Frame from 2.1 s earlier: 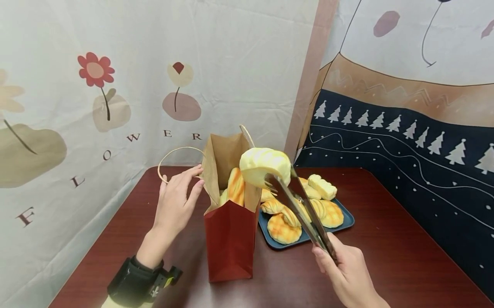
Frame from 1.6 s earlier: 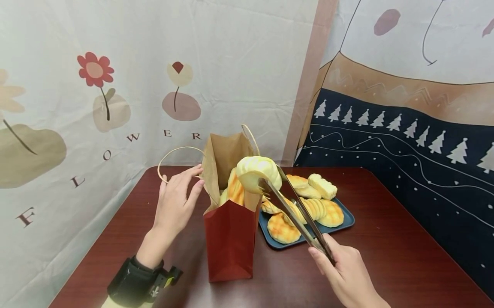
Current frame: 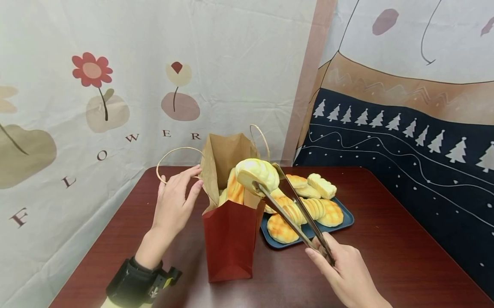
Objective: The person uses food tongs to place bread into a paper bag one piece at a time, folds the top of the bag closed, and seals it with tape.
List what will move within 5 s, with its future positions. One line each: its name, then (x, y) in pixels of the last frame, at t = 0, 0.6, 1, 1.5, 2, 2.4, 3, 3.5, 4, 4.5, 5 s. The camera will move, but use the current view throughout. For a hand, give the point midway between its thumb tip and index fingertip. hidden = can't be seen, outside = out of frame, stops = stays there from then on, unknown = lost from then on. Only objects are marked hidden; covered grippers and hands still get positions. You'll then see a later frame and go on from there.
metal food tongs: (296, 214) (296, 214) (302, 214) (328, 223) (334, 234) (339, 242) (339, 238) (334, 234) (331, 233) (337, 230) (343, 212)
pale ridged bread roll: (257, 175) (231, 195) stops
ridged croissant bread: (306, 210) (306, 210) (306, 210) (306, 210) (306, 210) (306, 210) (306, 210) (306, 210) (300, 206) (302, 197) (303, 160)
right hand: (313, 253) (312, 252) (317, 250) (340, 251) (356, 262) (365, 268) (359, 260) (353, 253) (350, 252) (353, 249) (359, 231)

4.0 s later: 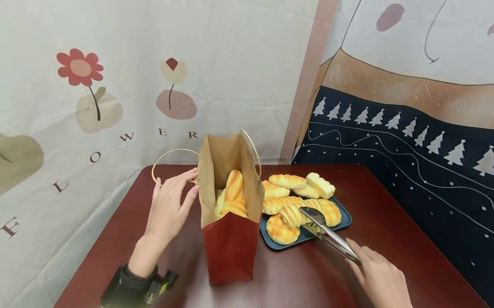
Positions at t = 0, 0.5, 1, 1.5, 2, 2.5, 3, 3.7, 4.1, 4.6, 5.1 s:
metal food tongs: (330, 236) (336, 234) (344, 219) (326, 223) (301, 225) (302, 225) (304, 225) (308, 223) (332, 221) (330, 234) (332, 239)
ridged croissant bread: (301, 213) (303, 204) (307, 170) (286, 163) (257, 172) (259, 172) (261, 171) (247, 201) stops
right hand: (349, 256) (352, 253) (359, 238) (339, 243) (315, 246) (318, 246) (321, 248) (326, 247) (345, 245) (346, 254) (346, 255)

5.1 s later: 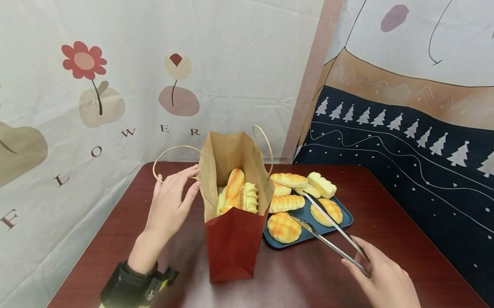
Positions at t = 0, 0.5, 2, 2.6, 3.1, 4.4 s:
metal food tongs: (334, 238) (331, 236) (315, 221) (310, 220) stops
right hand: (348, 254) (352, 254) (332, 239) (325, 237) (323, 236) (326, 240)

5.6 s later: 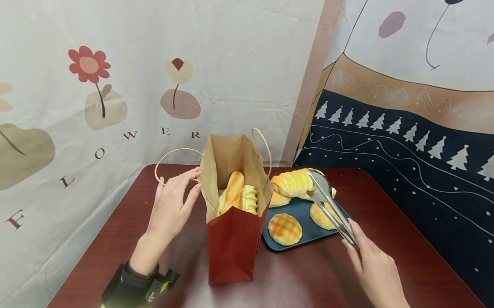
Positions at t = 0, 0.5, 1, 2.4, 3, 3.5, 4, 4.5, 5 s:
metal food tongs: (335, 214) (345, 212) (339, 209) (279, 205) (279, 200) (295, 196) (341, 195) (343, 214) (336, 219)
spiral horn bread: (298, 183) (306, 177) (308, 170) (251, 168) (249, 175) (226, 185) stops
right hand: (351, 234) (357, 230) (348, 226) (297, 224) (298, 220) (314, 220) (354, 223) (356, 230) (350, 233)

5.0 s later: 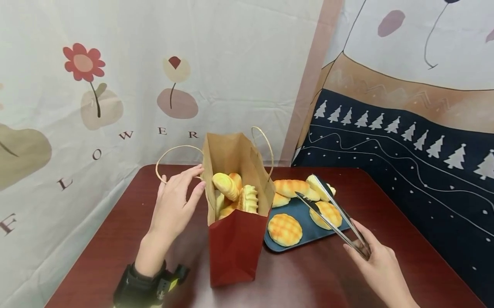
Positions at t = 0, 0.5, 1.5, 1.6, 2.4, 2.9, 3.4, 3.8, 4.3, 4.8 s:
metal food tongs: (337, 220) (334, 219) (308, 203) (307, 203) (310, 205) (316, 212) (325, 216) (321, 220) (320, 216) (325, 210)
right hand: (350, 234) (348, 235) (326, 218) (325, 218) (328, 221) (334, 230) (341, 233) (338, 236) (336, 234) (343, 229)

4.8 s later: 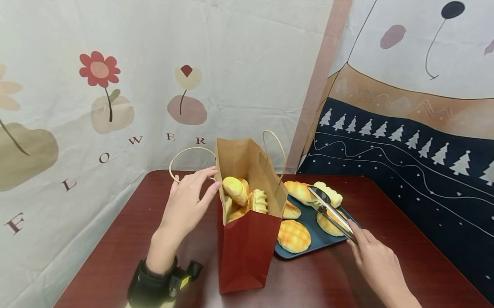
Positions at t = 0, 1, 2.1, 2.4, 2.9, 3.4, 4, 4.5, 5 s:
metal food tongs: (333, 214) (319, 212) (324, 215) (322, 214) (327, 214) (329, 210) (332, 201) (340, 195) (342, 188)
flat oblong golden bread: (300, 192) (299, 196) (299, 199) (300, 199) (298, 191) (300, 182) (300, 168) (304, 155) (306, 140)
right hand: (352, 232) (337, 227) (341, 232) (338, 232) (345, 231) (350, 227) (352, 221) (356, 214) (359, 207)

